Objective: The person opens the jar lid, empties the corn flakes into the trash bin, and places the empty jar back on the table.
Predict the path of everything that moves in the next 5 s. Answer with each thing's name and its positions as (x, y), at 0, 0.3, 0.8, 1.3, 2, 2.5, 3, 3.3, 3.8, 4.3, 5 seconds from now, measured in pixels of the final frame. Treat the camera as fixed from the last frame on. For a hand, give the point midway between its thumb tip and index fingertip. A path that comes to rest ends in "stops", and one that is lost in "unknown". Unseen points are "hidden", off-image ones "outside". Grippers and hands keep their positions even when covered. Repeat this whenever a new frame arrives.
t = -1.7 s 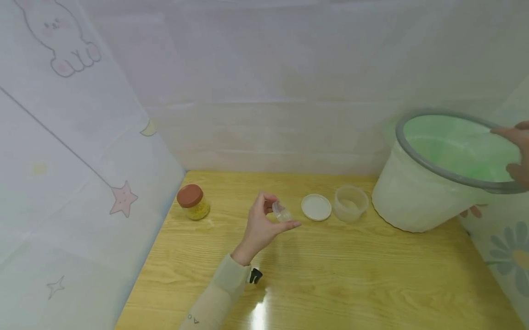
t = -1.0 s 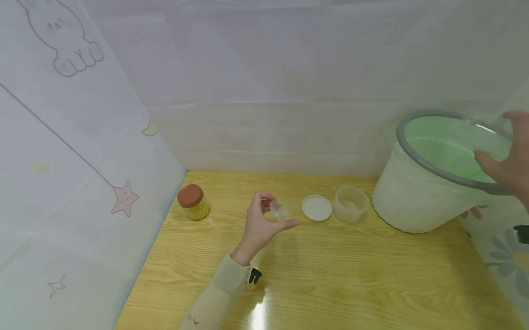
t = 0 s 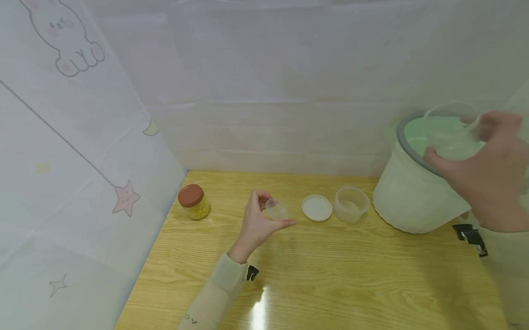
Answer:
small clear plastic lid: (277, 211) (272, 209) (270, 207) (269, 206) (266, 205) (266, 202) (270, 202) (269, 207) (266, 213) stops
tall clear empty jar: (453, 136) (431, 141) (389, 156) (360, 170) (328, 183) (309, 194) (297, 197) (293, 199) (291, 203) stops
left hand: (287, 210) (283, 208) (280, 206) (279, 206) (275, 205) (275, 202) (277, 202) (276, 208) (273, 214) (269, 213) (271, 206)
right hand: (459, 135) (437, 139) (392, 155) (363, 172) (328, 184) (310, 193) (299, 197) (295, 199) (294, 202) (296, 203) (298, 198)

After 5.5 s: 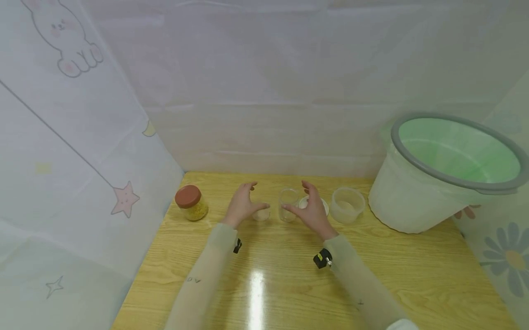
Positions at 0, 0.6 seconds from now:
left hand: (268, 194) (247, 194)

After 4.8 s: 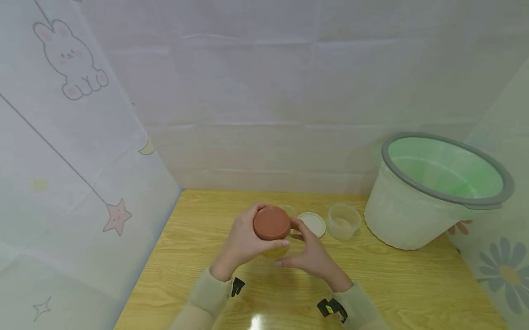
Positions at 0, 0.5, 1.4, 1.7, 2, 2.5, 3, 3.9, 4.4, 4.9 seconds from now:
reddish-brown jar lid: (271, 223) (284, 233) (287, 239) (289, 237) (289, 235) (290, 228) (308, 215) (292, 227) (299, 222) (303, 221)
clear jar of corn flakes: (274, 246) (286, 254) (293, 259) (295, 257) (295, 256) (296, 248) (310, 234) (299, 247) (305, 239) (309, 239)
left hand: (286, 226) (299, 237) (304, 245) (308, 240) (308, 236) (307, 229) (304, 228) (307, 226) (301, 227) (297, 225)
right hand: (285, 240) (284, 247) (285, 256) (287, 250) (288, 246) (292, 238) (307, 226) (294, 238) (302, 232) (304, 230)

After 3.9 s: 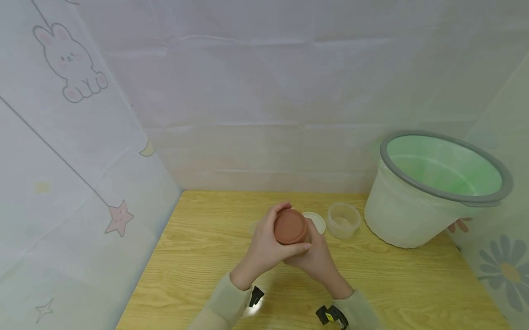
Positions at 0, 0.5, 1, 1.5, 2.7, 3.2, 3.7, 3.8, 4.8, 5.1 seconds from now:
reddish-brown jar lid: (290, 226) (297, 221) (301, 220) (289, 228) (297, 224) (295, 227) (289, 231) (290, 231) (277, 220) (270, 220)
clear jar of corn flakes: (298, 246) (304, 238) (308, 238) (298, 245) (304, 243) (304, 245) (300, 249) (300, 249) (300, 236) (307, 230)
left hand: (305, 224) (299, 226) (295, 225) (303, 226) (292, 230) (294, 230) (299, 233) (300, 234) (288, 222) (281, 222)
right hand: (292, 238) (300, 231) (302, 229) (292, 239) (299, 234) (297, 237) (291, 242) (291, 242) (297, 240) (306, 233)

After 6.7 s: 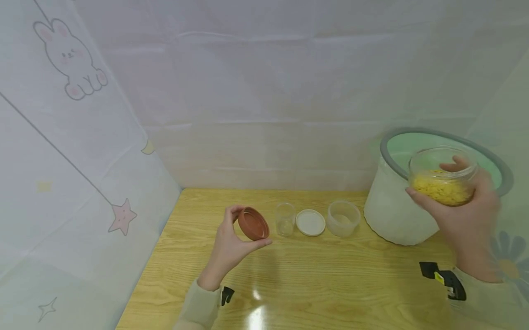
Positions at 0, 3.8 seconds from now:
clear jar of corn flakes: (442, 180) (492, 169)
right hand: (437, 179) (507, 168)

